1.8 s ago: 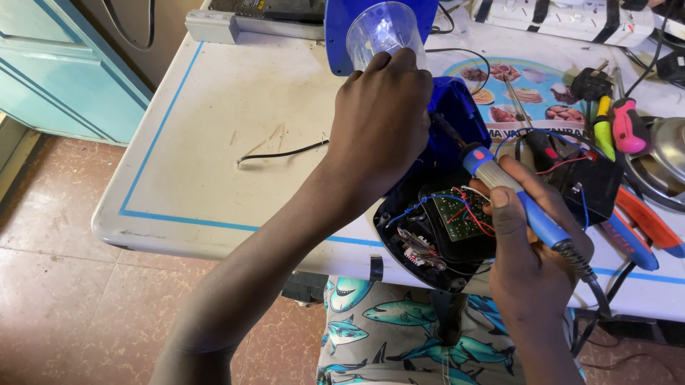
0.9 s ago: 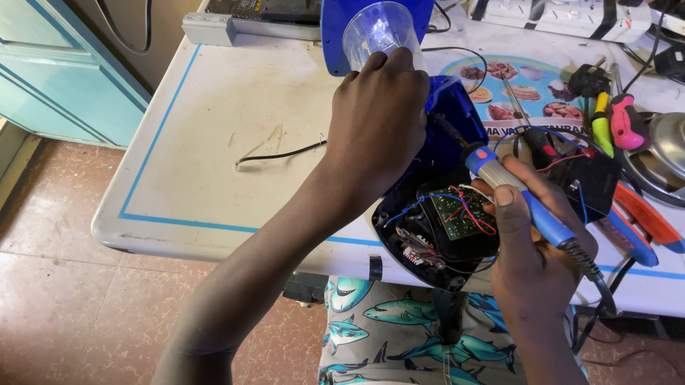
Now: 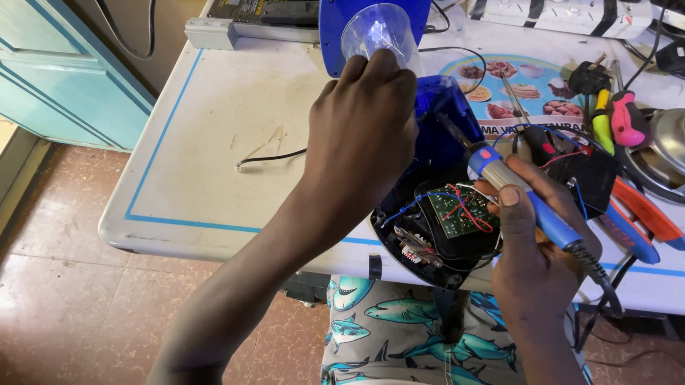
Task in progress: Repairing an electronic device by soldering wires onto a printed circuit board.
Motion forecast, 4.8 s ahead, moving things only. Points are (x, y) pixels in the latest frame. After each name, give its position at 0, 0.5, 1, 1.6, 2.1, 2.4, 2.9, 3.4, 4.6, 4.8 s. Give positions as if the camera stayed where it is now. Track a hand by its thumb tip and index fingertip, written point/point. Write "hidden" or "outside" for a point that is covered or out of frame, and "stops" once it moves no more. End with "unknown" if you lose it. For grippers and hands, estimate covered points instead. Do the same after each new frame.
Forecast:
blue and grey soldering iron: (505, 181) (495, 179) (503, 189) (503, 192) (497, 186) (496, 186) (492, 184) (487, 180) (486, 179) (496, 180)
thin silver solder wire: hidden hidden (417, 189) (363, 246) (327, 285) (324, 291) (314, 285) stops
left hand: (392, 108)/(391, 112) (392, 126)/(387, 135) (367, 170)/(366, 169) (385, 138)/(383, 140) (392, 147)/(388, 155) (390, 154)/(387, 164) stops
right hand: (507, 192)/(516, 162) (507, 190)/(502, 160) (520, 199)/(509, 163) (519, 197)/(502, 163) (502, 191)/(494, 154) (501, 190)/(492, 154) (500, 192)/(491, 152) (495, 187)/(482, 148) (493, 185)/(479, 149) (505, 187)/(493, 150)

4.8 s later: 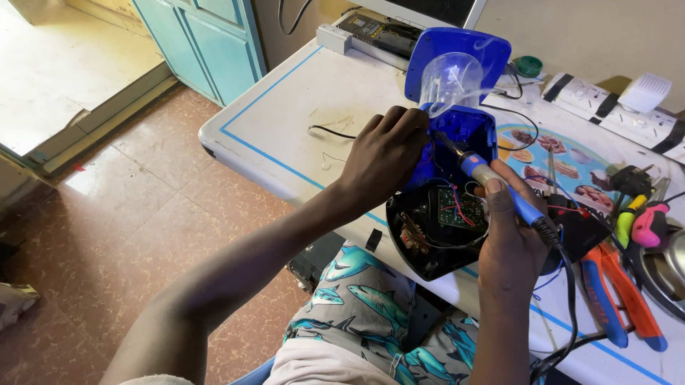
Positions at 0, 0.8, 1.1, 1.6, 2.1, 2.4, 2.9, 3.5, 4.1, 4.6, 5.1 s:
blue and grey soldering iron: (489, 180) (485, 178) (483, 178) (483, 178) (495, 183) (511, 191) (578, 219) (592, 227) (592, 230) (615, 237) (633, 244)
thin silver solder wire: (338, 159) (338, 160) (337, 159) (336, 156) (359, 144) (374, 136) (368, 147) stops
thin blue electrical wire: (432, 179) (432, 179) (432, 179) (432, 179) (432, 179) (432, 179) (432, 179) (438, 185) (435, 184) (431, 190) (433, 193)
left hand: (422, 137)/(417, 145) (420, 140)/(419, 147) (422, 138)/(419, 146) (422, 135)/(418, 144) (420, 138)/(418, 146) (399, 125)/(399, 125) (372, 118)/(371, 109) (415, 198)/(431, 188) (409, 187)/(425, 185) (420, 185)/(419, 185) (406, 207)/(434, 167)
right hand: (491, 180)/(497, 162) (484, 178)/(491, 159) (483, 175)/(490, 157) (485, 177)/(490, 160) (500, 184)/(503, 165) (524, 198)/(525, 176) (606, 229)/(593, 204) (628, 239)/(608, 214) (631, 244)/(611, 221) (655, 254)/(634, 228) (681, 265)/(653, 232)

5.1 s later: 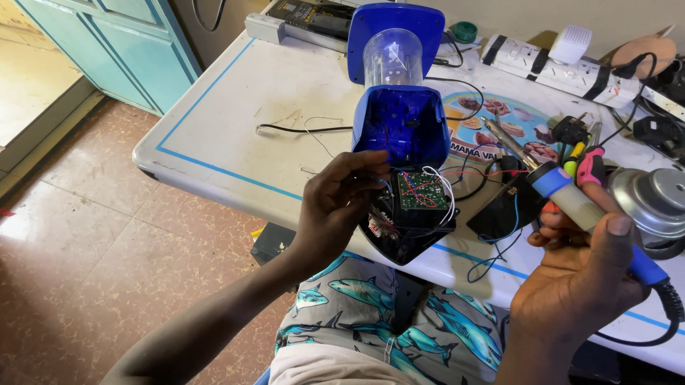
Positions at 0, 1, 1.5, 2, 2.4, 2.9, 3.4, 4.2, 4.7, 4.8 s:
blue and grey soldering iron: (575, 203) (614, 216) (612, 215) (565, 201) (590, 189) (596, 190) (546, 169) (465, 176) (457, 170) (452, 170)
thin blue electrical wire: (387, 182) (389, 186) (390, 188) (391, 177) (422, 173) (418, 162) hidden hidden hidden hidden
left hand: (362, 202)/(382, 157) (404, 201)/(409, 197) (390, 209)/(394, 209) (371, 190)/(385, 182) (418, 160)/(412, 158) (410, 156)/(409, 150) (415, 142)/(410, 144) (401, 133)/(404, 150) (401, 139)/(406, 140) (402, 137)/(405, 141)
right hand: (617, 220)/(590, 187) (671, 251)/(635, 209) (674, 249)/(633, 209) (608, 231)/(587, 189) (637, 215)/(612, 176) (647, 215)/(611, 179) (579, 178)/(564, 152) (464, 183)/(476, 162) (463, 178)/(473, 154) (457, 182)/(465, 158)

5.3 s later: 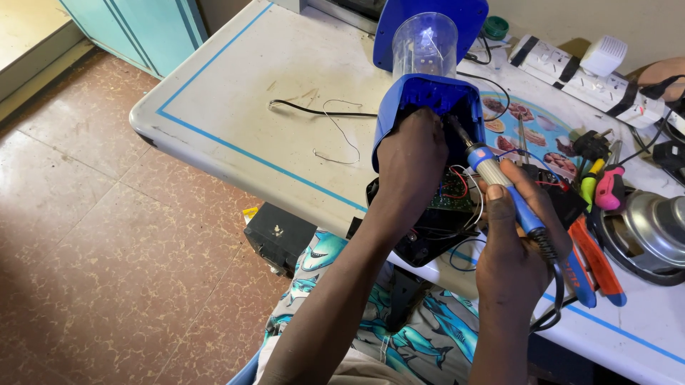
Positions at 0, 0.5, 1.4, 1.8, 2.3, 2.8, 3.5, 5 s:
blue and grey soldering iron: (493, 175) (484, 173) (482, 174) (478, 172) (484, 173) (488, 177) (508, 183) (485, 171)
right hand: (497, 189)/(509, 163) (484, 187)/(498, 162) (482, 187)/(498, 162) (479, 184)/(493, 160) (486, 186)/(500, 162) (492, 189)/(505, 163) (512, 194)/(527, 168) (487, 186)/(500, 161)

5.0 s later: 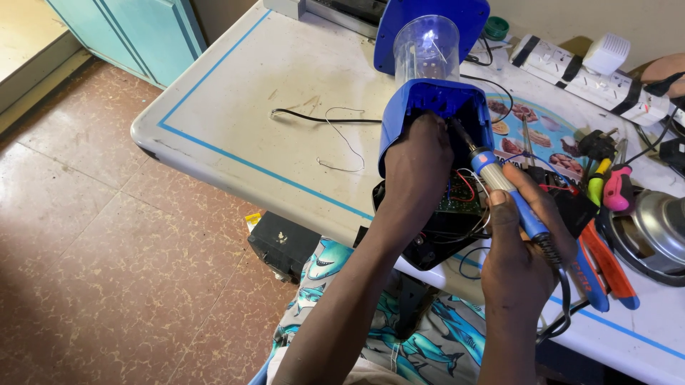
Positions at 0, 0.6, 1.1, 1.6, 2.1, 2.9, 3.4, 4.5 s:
blue and grey soldering iron: (496, 180) (500, 180) (501, 182) (497, 179) (495, 178) (507, 182) (498, 175) (551, 202)
right hand: (498, 196)/(510, 169) (505, 195)/(516, 168) (505, 196)/(516, 169) (500, 193)/(512, 166) (499, 192)/(512, 166) (514, 194)/(527, 168) (501, 189)/(514, 163) (561, 215)/(571, 185)

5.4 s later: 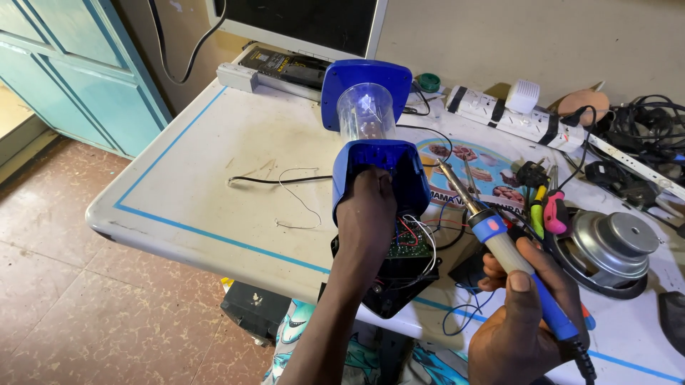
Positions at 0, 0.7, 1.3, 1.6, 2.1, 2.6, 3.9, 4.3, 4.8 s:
blue and grey soldering iron: (506, 252) (509, 253) (510, 255) (510, 255) (510, 255) (491, 255) (437, 226) (432, 225) (431, 224)
right hand: (520, 271)/(530, 243) (524, 272)/(530, 244) (524, 275)/(532, 246) (525, 275)/(531, 247) (526, 275)/(532, 247) (504, 267)/(507, 244) (439, 240)/(447, 214) (432, 240)/(442, 211) (431, 239)/(441, 212)

